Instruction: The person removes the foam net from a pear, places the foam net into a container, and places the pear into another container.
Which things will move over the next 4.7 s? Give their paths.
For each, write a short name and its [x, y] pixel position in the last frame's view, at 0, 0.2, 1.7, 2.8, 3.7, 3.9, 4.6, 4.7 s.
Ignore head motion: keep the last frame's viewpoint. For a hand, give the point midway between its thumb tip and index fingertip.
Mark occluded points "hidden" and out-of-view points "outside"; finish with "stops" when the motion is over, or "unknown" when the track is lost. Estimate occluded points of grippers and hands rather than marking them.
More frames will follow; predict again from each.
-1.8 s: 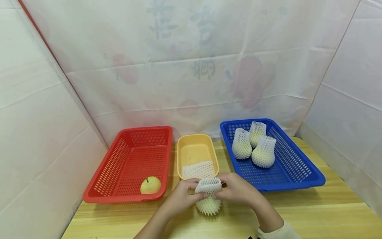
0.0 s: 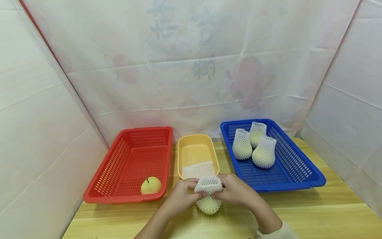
white foam net: [208, 191] [208, 190] [209, 185] [207, 178] [202, 174] [201, 175] [200, 170] [200, 167]
left hand: [211, 195] [211, 194] [211, 195] [208, 191] [200, 178] [198, 177] [197, 174] [196, 172]
right hand: [214, 195] [214, 194] [215, 192] [212, 187] [215, 176] [213, 176] [216, 170] [216, 167]

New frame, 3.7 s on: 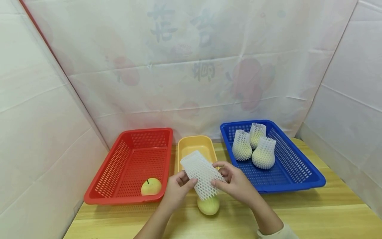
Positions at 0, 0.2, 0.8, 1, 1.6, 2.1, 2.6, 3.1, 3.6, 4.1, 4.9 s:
white foam net: [202, 175] [201, 176] [199, 171] [200, 168] [197, 150] [199, 151] [194, 153] [193, 153] [193, 155] [197, 154] [197, 154]
left hand: [200, 178] [198, 177] [197, 175] [196, 172] [192, 158] [197, 164] [202, 170] [202, 171] [204, 167] [202, 169] [206, 165]
right hand: [214, 177] [212, 177] [216, 170] [216, 167] [212, 149] [212, 147] [207, 148] [206, 151] [205, 153] [202, 162] [204, 188]

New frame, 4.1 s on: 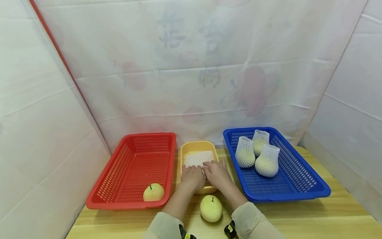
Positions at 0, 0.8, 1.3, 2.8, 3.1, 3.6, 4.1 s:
yellow pear: [211, 208] [211, 208] [211, 209] [213, 197] [209, 192] [206, 187] [198, 181]
left hand: [205, 175] [209, 171] [213, 174] [218, 194] [211, 187] [206, 182] [197, 173]
right hand: [205, 167] [207, 194] [211, 205] [216, 190] [213, 186] [210, 183] [202, 179]

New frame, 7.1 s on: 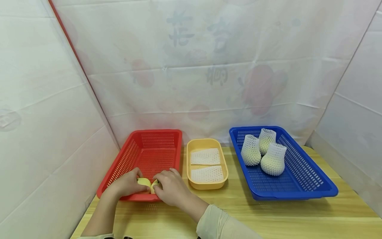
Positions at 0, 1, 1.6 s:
left hand: [146, 188] [148, 173] [201, 167]
right hand: [155, 185] [159, 178] [222, 144]

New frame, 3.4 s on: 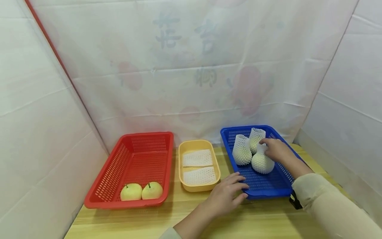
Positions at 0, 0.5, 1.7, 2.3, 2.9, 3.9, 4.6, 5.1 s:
yellow pear: [263, 163] [262, 160] [217, 183] [207, 197] [209, 209] stops
white foam net: [263, 157] [262, 155] [218, 179] [208, 192] [209, 203] [208, 205] stops
left hand: [253, 195] [253, 194] [223, 179] [214, 195] [217, 208] [213, 201] [209, 198] [209, 198]
right hand: [269, 149] [267, 145] [222, 170] [210, 183] [209, 202] [211, 201] stops

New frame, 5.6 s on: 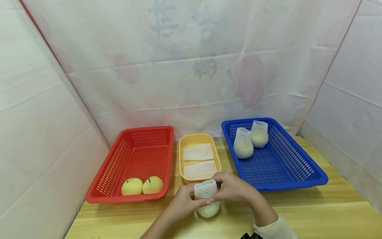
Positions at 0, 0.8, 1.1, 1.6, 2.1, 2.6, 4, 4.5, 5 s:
white foam net: [207, 197] [206, 198] [206, 198] [206, 198] [204, 195] [204, 194] [205, 186] [204, 183] [204, 179]
left hand: [214, 197] [211, 193] [211, 193] [212, 197] [210, 194] [209, 193] stops
right hand: [214, 198] [213, 198] [213, 201] [213, 202] [212, 199] [213, 198] [211, 195] [210, 193] [208, 190]

